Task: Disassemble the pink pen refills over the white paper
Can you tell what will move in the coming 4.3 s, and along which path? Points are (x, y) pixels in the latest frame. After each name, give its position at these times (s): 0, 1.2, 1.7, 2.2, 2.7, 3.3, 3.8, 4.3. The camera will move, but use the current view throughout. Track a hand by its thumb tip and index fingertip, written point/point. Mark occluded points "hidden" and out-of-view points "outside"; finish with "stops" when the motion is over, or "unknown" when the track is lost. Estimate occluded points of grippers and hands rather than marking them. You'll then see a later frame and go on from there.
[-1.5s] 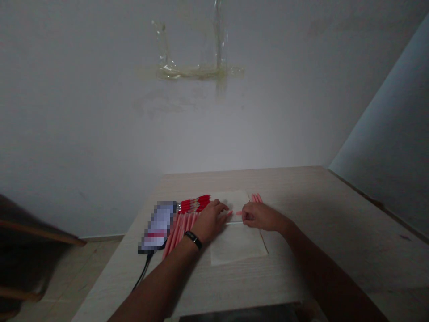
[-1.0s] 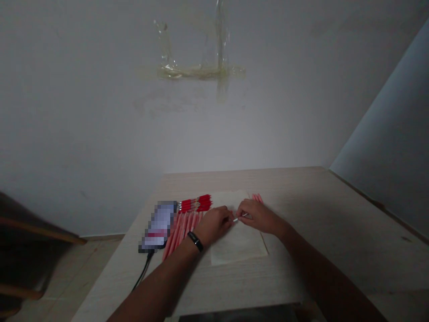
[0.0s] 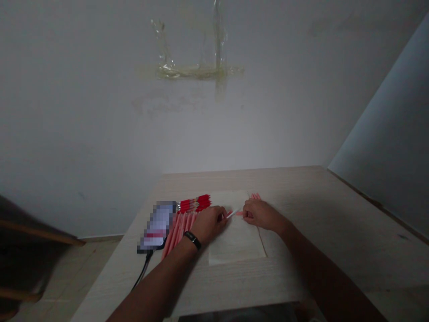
pink pen tip section: (240, 214) (243, 214) (242, 213) (241, 214) (241, 213) (246, 206) (246, 206) (243, 211)
right hand: (247, 218)/(247, 220) (244, 212)/(239, 208) (242, 215)/(239, 213) (244, 215)/(244, 212) (244, 214)/(245, 214) (249, 206)/(248, 207) (249, 207)/(247, 207) (242, 213)/(241, 213)

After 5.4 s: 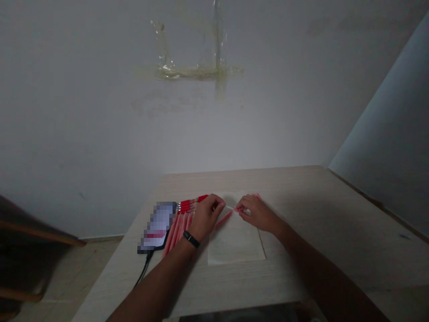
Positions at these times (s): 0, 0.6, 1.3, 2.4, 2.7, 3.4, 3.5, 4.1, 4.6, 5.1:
pink pen barrel: (224, 219) (224, 219) (227, 215) (223, 208) (224, 208) (226, 212) stops
pink pen tip section: (239, 211) (239, 209) (242, 206) (246, 205) (246, 205) (241, 207) stops
left hand: (225, 203)/(224, 207) (224, 205)/(223, 208) (229, 215)/(225, 212) (221, 214)/(223, 211) stops
right hand: (241, 213)/(239, 212) (242, 211)/(240, 211) (244, 209)/(241, 207) (251, 207)/(247, 208) (253, 207)/(247, 207) (242, 207)/(237, 203) (242, 206)/(237, 202) (242, 208)/(243, 209) stops

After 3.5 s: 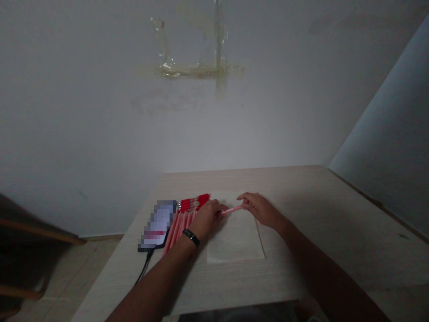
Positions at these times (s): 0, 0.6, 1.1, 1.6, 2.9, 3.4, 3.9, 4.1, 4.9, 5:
pink pen barrel: (227, 211) (227, 211) (227, 211) (227, 211) (227, 211) (227, 210) (227, 207) (227, 206) (211, 203) (211, 204)
pink pen tip section: (240, 207) (240, 206) (240, 207) (239, 208) (238, 208) (240, 204) (240, 199) (238, 196) (232, 207) (233, 207)
left hand: (222, 216)/(229, 212) (221, 215)/(228, 211) (221, 215)/(228, 211) (221, 215)/(229, 213) (224, 215)/(228, 213) (224, 214)/(226, 210) (227, 211)/(225, 209) (227, 210)/(226, 208) stops
right hand: (243, 205)/(238, 201) (242, 207)/(243, 208) (242, 210)/(244, 206) (242, 208)/(245, 209) (241, 208)/(244, 209) (242, 212)/(241, 201) (247, 219)/(242, 208) (247, 218)/(243, 207) (240, 211)/(239, 210) (240, 212)/(238, 210)

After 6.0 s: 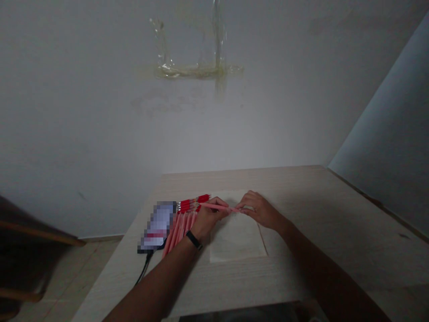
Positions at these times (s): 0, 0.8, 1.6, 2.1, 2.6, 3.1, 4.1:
pink pen barrel: (212, 206) (214, 204) (217, 199) (217, 199) (219, 201) (250, 195) (243, 202)
left hand: (233, 210)/(228, 211) (232, 208)/(229, 206) (226, 201)/(226, 202) (227, 202)/(226, 203) (231, 207)/(230, 206) (230, 208)/(226, 210) (229, 236)/(230, 213)
right hand: (239, 213)/(236, 211) (239, 212)/(239, 211) (240, 217)/(240, 214) (240, 217)/(240, 214) (240, 217)/(239, 213) (249, 196)/(247, 195) (240, 206)/(242, 209)

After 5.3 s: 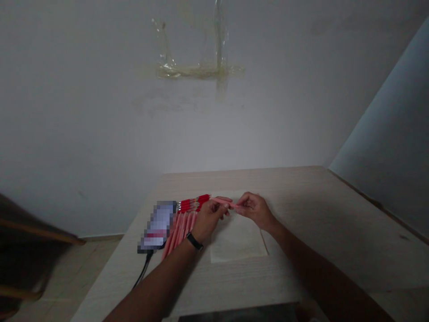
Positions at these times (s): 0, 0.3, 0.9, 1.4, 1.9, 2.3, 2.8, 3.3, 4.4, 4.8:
pink pen barrel: (222, 202) (216, 197) (215, 199) (216, 199) (217, 198) (222, 202) (224, 202) (257, 187) (267, 201) (264, 201)
pink pen tip section: (237, 207) (236, 203) (235, 205) (235, 205) (236, 204) (237, 212) (235, 213) (266, 203) (274, 217) (271, 216)
left hand: (230, 204)/(232, 203) (222, 197)/(225, 198) (222, 197)/(224, 199) (222, 198)/(225, 199) (223, 198)/(225, 200) (229, 203)/(230, 206) (231, 205)/(232, 207) (229, 210)/(229, 202) (231, 216)/(231, 211) (230, 217)/(230, 211)
right hand: (236, 210)/(239, 206) (241, 210)/(237, 203) (241, 207)/(238, 207) (242, 207)/(239, 207) (242, 207)/(240, 207) (239, 212)/(239, 210) (238, 215)/(238, 214) (266, 198)/(267, 201) (272, 207)/(271, 207) (267, 205)/(271, 205)

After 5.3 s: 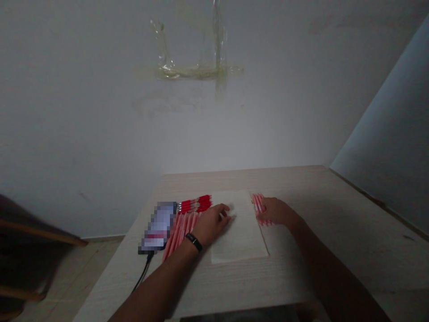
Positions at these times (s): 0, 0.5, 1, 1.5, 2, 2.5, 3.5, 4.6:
right hand: (260, 216)/(264, 215) (261, 217)/(264, 217) (260, 203)/(265, 207) (259, 212)/(266, 213) (260, 216)/(265, 220) (259, 213)/(265, 214) (259, 213)/(265, 215) (272, 212)/(277, 214)

